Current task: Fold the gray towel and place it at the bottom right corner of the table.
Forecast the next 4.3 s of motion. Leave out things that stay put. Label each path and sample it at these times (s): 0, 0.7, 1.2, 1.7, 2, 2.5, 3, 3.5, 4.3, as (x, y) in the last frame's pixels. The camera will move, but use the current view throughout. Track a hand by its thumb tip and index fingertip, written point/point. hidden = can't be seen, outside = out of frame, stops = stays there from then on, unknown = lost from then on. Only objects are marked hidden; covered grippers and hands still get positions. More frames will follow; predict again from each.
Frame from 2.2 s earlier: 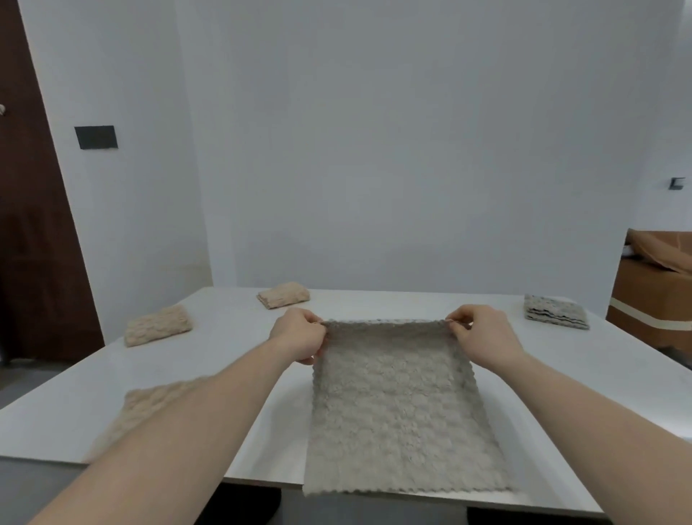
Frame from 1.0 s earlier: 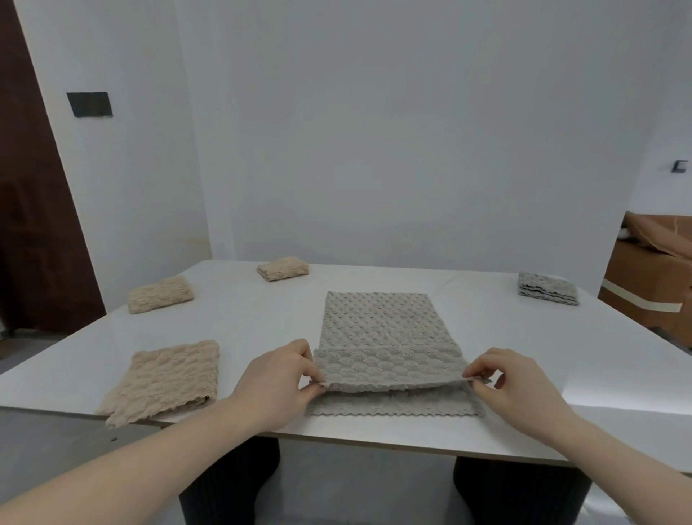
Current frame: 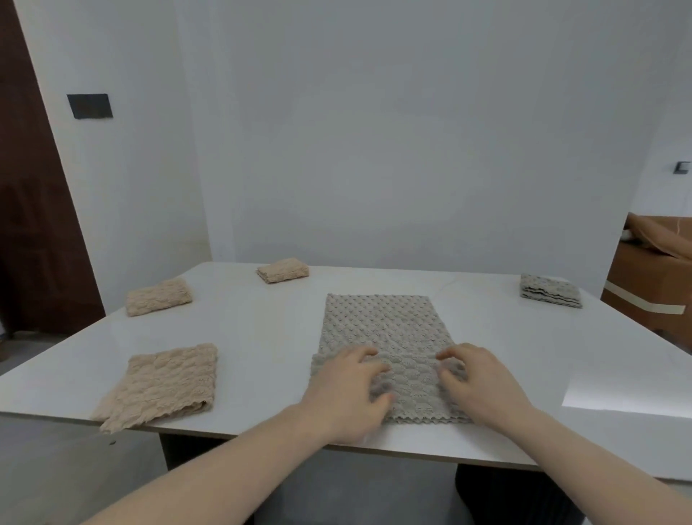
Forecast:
gray textured towel: (398, 388) (395, 371) (395, 372) (387, 373) (387, 374) (389, 374) (392, 375) (390, 371) (356, 371)
left hand: (395, 388)/(390, 361) (407, 373)/(387, 340) (400, 379)/(377, 345) (347, 367)/(332, 341) (335, 363)/(325, 343) (338, 368)/(327, 344) (334, 367)/(332, 349) (328, 367)/(331, 350) (332, 345)/(331, 363)
right hand: (441, 367)/(435, 360) (424, 362)/(432, 338) (424, 365)/(429, 341) (443, 352)/(445, 342) (440, 360)/(456, 353) (448, 358)/(451, 362) (459, 366)/(463, 348) (433, 327)/(446, 308) (382, 337)/(377, 324)

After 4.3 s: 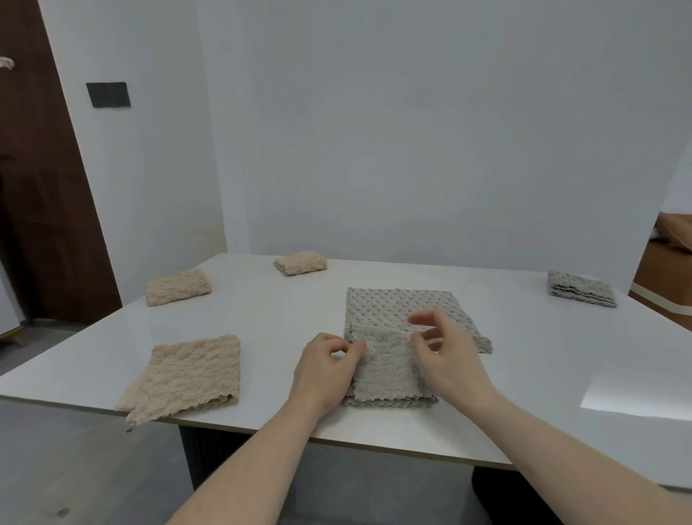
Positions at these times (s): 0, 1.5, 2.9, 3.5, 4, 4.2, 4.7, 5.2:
gray textured towel: (387, 368) (387, 370) (386, 366) (403, 358) (553, 322) (560, 298) (564, 283) (636, 299)
left hand: (362, 341)/(359, 358) (375, 369)/(356, 336) (364, 361)/(354, 337) (367, 369)/(379, 336) (482, 363)/(504, 324) (546, 356)/(526, 341) (549, 288)/(554, 300) (607, 322)/(583, 292)
right hand: (415, 333)/(411, 320) (405, 377)/(404, 346) (416, 375)/(415, 344) (427, 367)/(432, 330) (602, 318)/(556, 282) (606, 282)/(557, 254) (616, 277)/(577, 266) (676, 296)/(627, 267)

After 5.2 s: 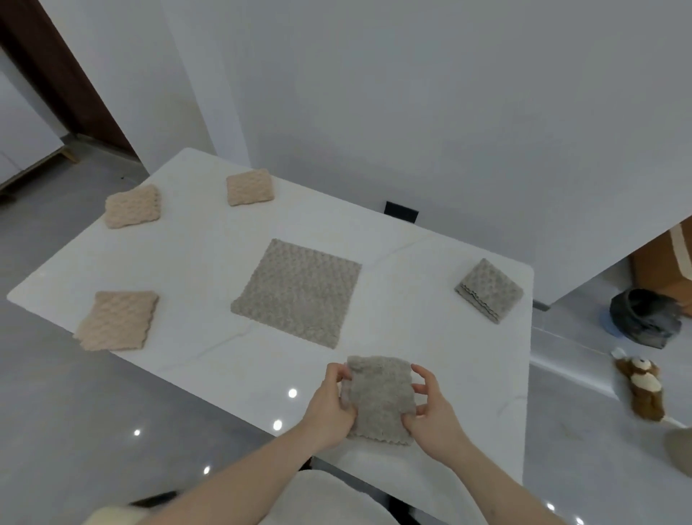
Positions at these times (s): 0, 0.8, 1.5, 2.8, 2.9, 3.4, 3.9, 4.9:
gray textured towel: (381, 398) (437, 412) (411, 414) (427, 412) (428, 412) (421, 415) (413, 417) (413, 425)
left hand: (351, 404)/(352, 377) (449, 443)/(427, 405) (401, 429)/(393, 395) (445, 434)/(431, 408) (446, 439)/(433, 412) (441, 448)/(429, 413) (412, 456)/(413, 426) (343, 518)/(342, 472)
right hand: (405, 410)/(409, 367) (475, 435)/(460, 399) (483, 409)/(469, 373) (505, 336)/(488, 311) (508, 338)/(493, 309) (497, 369)/(474, 337) (472, 463)/(444, 418) (427, 508)/(404, 463)

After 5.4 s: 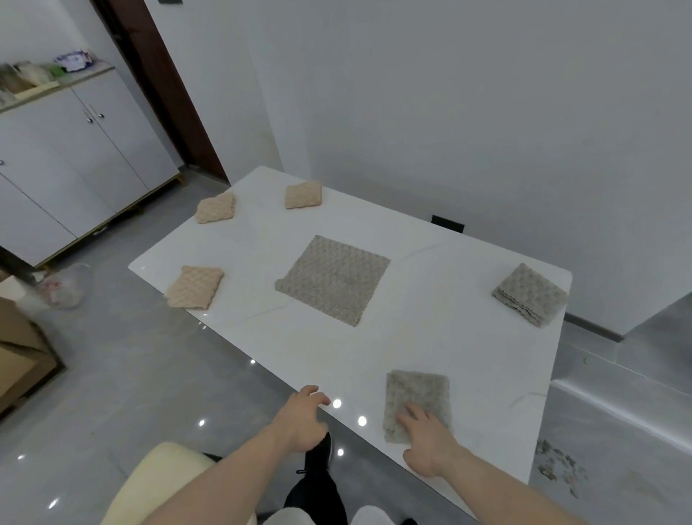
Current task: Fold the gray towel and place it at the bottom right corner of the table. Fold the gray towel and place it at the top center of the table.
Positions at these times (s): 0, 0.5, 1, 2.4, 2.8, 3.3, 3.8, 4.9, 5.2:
gray textured towel: (335, 278) (335, 278) (335, 279) (249, 318) (234, 316) (299, 333) (313, 320) (304, 304) (326, 298)
left hand: (320, 423)/(329, 400) (287, 324)/(295, 312) (281, 289)/(286, 281) (208, 278)/(204, 282) (217, 249)/(212, 252) (277, 278)/(274, 281) (271, 292)/(268, 298) (213, 254)/(214, 261) (255, 252)/(255, 262)
right hand: (413, 452)/(400, 416) (387, 398)/(395, 402) (330, 355)/(338, 351) (189, 312)/(214, 294) (223, 297)/(224, 292) (309, 312)/(310, 323) (308, 322)/(311, 330) (278, 300)/(288, 305) (317, 288)/(321, 294)

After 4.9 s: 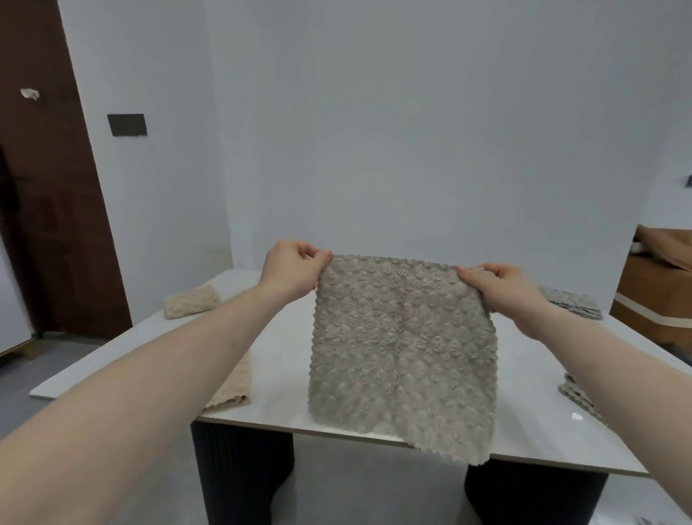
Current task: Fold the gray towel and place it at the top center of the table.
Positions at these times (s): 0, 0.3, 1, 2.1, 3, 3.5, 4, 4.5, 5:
gray textured towel: (402, 349) (400, 349) (395, 349) (399, 366) (399, 369) (413, 372) (394, 371) (413, 377) (413, 380)
left hand: (328, 250)/(324, 264) (341, 277)/(341, 291) (339, 294)/(343, 299) (332, 360)/(335, 364) (328, 375)/(333, 376) (376, 358)/(380, 346) (429, 384)/(419, 359) (372, 370)/(357, 347) (354, 369)/(343, 351)
right hand: (457, 268)/(460, 283) (448, 287)/(454, 296) (444, 309)/(439, 311) (462, 383)/(454, 381) (462, 403)/(462, 403) (464, 372)/(476, 371) (457, 374)/(467, 373) (475, 376)/(480, 382) (478, 363)/(497, 353)

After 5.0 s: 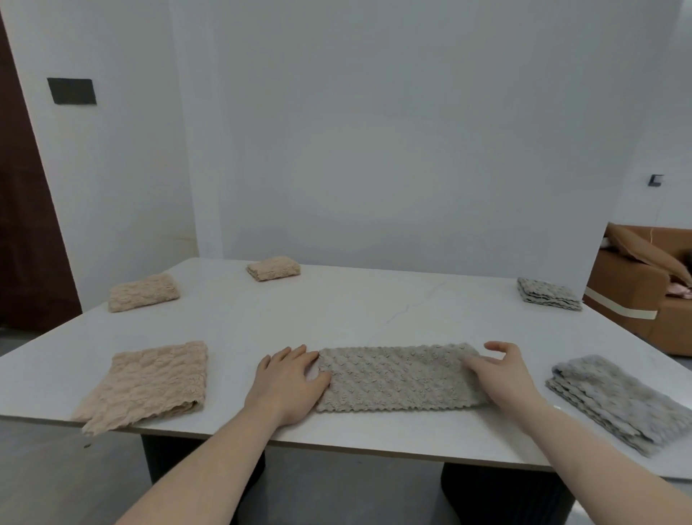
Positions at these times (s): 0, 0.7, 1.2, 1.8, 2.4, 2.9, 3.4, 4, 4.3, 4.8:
gray textured towel: (394, 378) (345, 375) (357, 372) (354, 374) (357, 375) (356, 373) (356, 369) (370, 368) (434, 291) (412, 245)
left hand: (327, 367)/(316, 347) (321, 359)/(315, 342) (334, 362)/(321, 370) (336, 374)/(336, 340) (337, 381)/(337, 349) (333, 371)/(331, 347) (334, 373)/(334, 348) (346, 376)/(357, 359) (405, 294)/(410, 276) (383, 254)/(386, 240)
right hand: (464, 358)/(483, 346) (344, 357)/(354, 317) (385, 372)/(385, 347) (383, 378)/(380, 349) (383, 378)/(381, 349) (388, 371)/(387, 345) (384, 375)/(378, 345) (393, 376)/(383, 361) (465, 292)/(445, 280) (444, 249)/(425, 228)

